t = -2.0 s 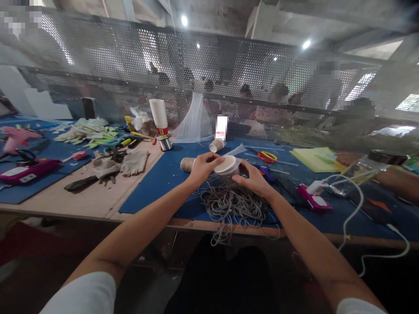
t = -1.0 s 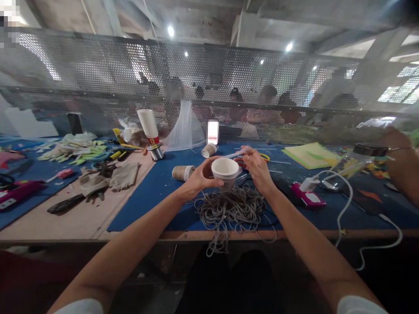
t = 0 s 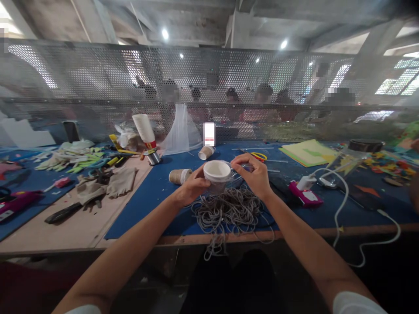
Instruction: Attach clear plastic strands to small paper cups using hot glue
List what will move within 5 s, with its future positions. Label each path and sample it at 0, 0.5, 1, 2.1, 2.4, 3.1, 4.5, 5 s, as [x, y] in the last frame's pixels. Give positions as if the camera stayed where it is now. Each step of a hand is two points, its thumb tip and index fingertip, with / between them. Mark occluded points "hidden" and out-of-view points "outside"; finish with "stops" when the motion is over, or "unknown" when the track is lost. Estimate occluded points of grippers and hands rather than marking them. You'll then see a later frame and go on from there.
white-rimmed paper cup: [217, 174] [216, 174] [217, 174] [214, 174] [213, 172] [213, 172] [206, 161] [209, 164]
blue hot glue gun: [247, 167] [247, 167] [247, 167] [247, 167] [252, 169] [254, 161] [233, 168] [232, 167]
clear plastic strip: [228, 164] [228, 166] [230, 165] [235, 166] [235, 165] [236, 166] [221, 152] hidden
left hand: [211, 183]/[219, 168] [210, 180]/[220, 164] [213, 182]/[221, 165] [210, 181]/[218, 170] [207, 178]/[216, 165] [206, 179]/[215, 163] [209, 172]/[206, 153] [212, 176]/[210, 155]
right hand: [234, 164]/[234, 165] [231, 165]/[231, 167] [232, 165]/[232, 166] [244, 156]/[243, 155] [247, 172]/[249, 168] [256, 163]/[260, 172] [230, 175]/[233, 171] [234, 173]/[234, 172]

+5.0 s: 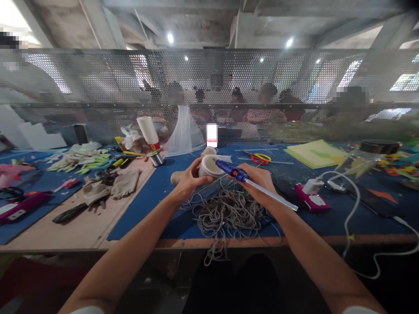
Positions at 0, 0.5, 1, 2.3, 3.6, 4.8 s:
blue hot glue gun: [232, 171] [233, 171] [234, 171] [233, 171] [233, 170] [251, 163]
right hand: [235, 176]/[236, 174] [238, 175]/[237, 175] [239, 174]/[239, 176] [237, 175]/[241, 177] [237, 174]/[241, 176] [250, 155]/[245, 167]

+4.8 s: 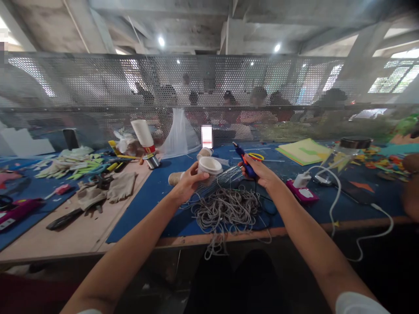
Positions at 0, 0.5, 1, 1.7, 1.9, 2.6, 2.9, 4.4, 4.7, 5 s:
white-rimmed paper cup: [209, 169] [210, 171] [212, 174] [212, 175] [212, 175] [211, 175] [213, 174] [221, 178] [218, 181] [215, 184]
blue hot glue gun: [245, 161] [243, 163] [249, 171] stops
clear plastic strip: [223, 161] [226, 162] [223, 162] [224, 166] [224, 167] [222, 171] [224, 172] hidden hidden hidden
left hand: [209, 175]/[210, 162] [210, 179]/[212, 164] [208, 182]/[214, 165] [205, 178]/[214, 168] [204, 179]/[214, 169] [204, 179]/[213, 168] [206, 183]/[214, 168] [215, 176]/[220, 167] [219, 178]/[220, 172] [217, 176]/[218, 175]
right hand: [244, 154]/[239, 165] [244, 165]/[251, 173] [229, 164]/[223, 155] [228, 167]/[228, 168] [228, 169]/[228, 168] [229, 175]/[224, 173] [227, 170]/[226, 169] [230, 175]/[228, 170] [227, 177]/[223, 173] [224, 179]/[221, 175]

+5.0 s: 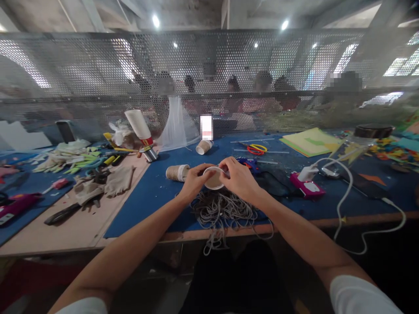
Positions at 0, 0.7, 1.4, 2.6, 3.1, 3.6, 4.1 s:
white-rimmed paper cup: [213, 178] [214, 180] [213, 178] [213, 166] [215, 164] [214, 165] [213, 169]
left hand: [216, 170]/[217, 168] [216, 171]/[219, 171] [214, 170]/[216, 170] [204, 167]/[211, 157] [204, 169]/[210, 157] [212, 177]/[211, 151] [211, 180]/[212, 154]
right hand: [223, 173]/[221, 169] [220, 174]/[220, 171] [221, 175]/[219, 170] [213, 175]/[219, 158] [215, 174]/[220, 157] [213, 175]/[219, 158] [229, 158]/[223, 156]

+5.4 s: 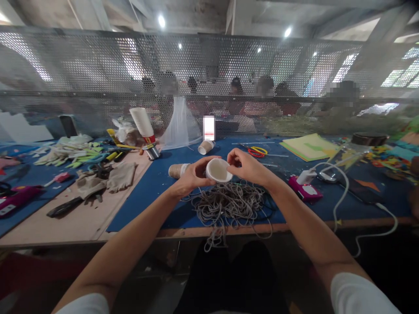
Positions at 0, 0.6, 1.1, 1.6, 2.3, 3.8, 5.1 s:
white-rimmed paper cup: [218, 172] [219, 168] [217, 174] [215, 177] [215, 178] [210, 176] [212, 175]
left hand: [216, 185]/[219, 158] [219, 182]/[219, 157] [216, 169]/[216, 164] [215, 168]/[214, 168] [214, 169]/[214, 169] [207, 170]/[207, 170] [210, 167]/[209, 163]
right hand: [227, 169]/[229, 163] [227, 165]/[228, 163] [225, 167]/[224, 167] [222, 171]/[221, 170] [218, 173]/[220, 170] [211, 189]/[210, 166] [214, 187]/[209, 163]

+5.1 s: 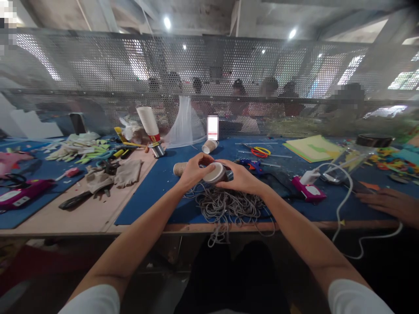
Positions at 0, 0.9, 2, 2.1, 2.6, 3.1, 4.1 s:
white-rimmed paper cup: [216, 173] [215, 175] [220, 157] [221, 155] [220, 160] [220, 167] [220, 170]
left hand: [215, 165]/[213, 161] [210, 163]/[213, 165] [216, 164]/[216, 149] [213, 160]/[215, 146] [212, 157]/[223, 155] [215, 163]/[224, 163] [219, 165]/[224, 164]
right hand: [218, 185]/[214, 161] [217, 188]/[215, 165] [221, 170]/[228, 147] [223, 169]/[230, 145] [226, 168]/[225, 151] [230, 162]/[227, 157] [228, 165]/[228, 161]

